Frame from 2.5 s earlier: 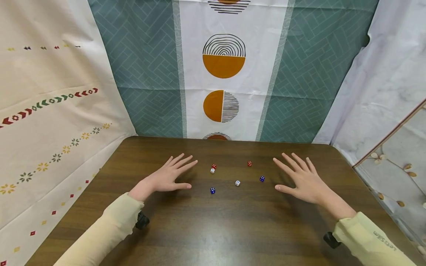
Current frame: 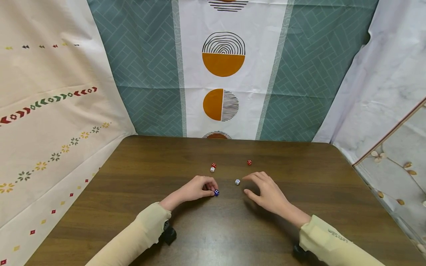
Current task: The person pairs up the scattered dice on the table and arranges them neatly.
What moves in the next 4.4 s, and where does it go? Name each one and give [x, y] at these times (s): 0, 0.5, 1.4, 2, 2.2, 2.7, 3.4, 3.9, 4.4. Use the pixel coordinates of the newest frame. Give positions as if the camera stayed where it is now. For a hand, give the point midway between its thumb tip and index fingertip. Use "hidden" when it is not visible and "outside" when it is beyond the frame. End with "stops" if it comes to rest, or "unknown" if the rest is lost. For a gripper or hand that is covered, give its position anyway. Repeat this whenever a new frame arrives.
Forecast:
blue die: [216, 193] [222, 197] [228, 200] stops
left hand: [214, 193] [220, 197] [225, 201] stops
right hand: [242, 186] [234, 193] [229, 202] unknown

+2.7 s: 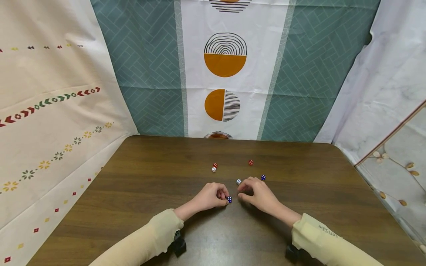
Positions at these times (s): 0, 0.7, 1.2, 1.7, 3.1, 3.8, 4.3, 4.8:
blue die: [264, 178] [264, 178] [264, 178] [263, 178] [247, 190] [236, 198] stops
right hand: [237, 194] [262, 173] [263, 175] [262, 179] [245, 192] [234, 200] unknown

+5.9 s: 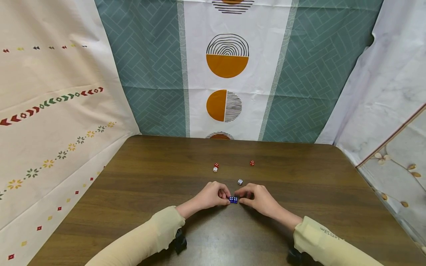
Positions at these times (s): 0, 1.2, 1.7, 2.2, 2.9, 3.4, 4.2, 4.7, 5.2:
white die: [240, 182] [240, 181] [239, 183] [237, 187] stops
left hand: [228, 201] [228, 201] [228, 201] [228, 201] [228, 201] [228, 201] [228, 201] [221, 190] [211, 170]
right hand: [235, 197] [238, 182] [237, 184] [234, 189] stops

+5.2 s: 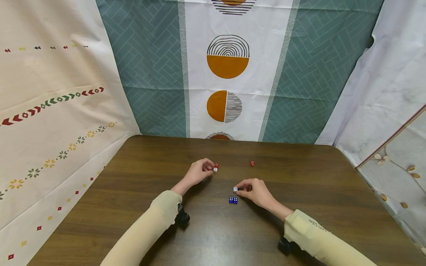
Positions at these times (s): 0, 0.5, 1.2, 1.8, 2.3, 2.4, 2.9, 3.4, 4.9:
white die: [215, 170] [216, 171] [217, 172] [218, 173] [223, 181] [224, 182] [229, 188] stops
left hand: [211, 170] [213, 172] [215, 174] [215, 175] [221, 182] [222, 184] [226, 189] stops

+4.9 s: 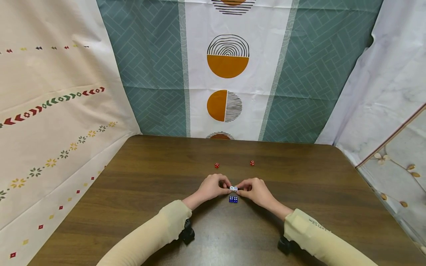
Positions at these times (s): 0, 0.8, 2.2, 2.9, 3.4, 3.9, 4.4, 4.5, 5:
red die: [217, 166] [217, 166] [217, 166] [217, 166] [217, 165] [218, 167] [223, 170] [225, 172] [227, 175]
left hand: [229, 190] [229, 190] [213, 166] [215, 166] [215, 166] [216, 168] [221, 172] [222, 174] [225, 177]

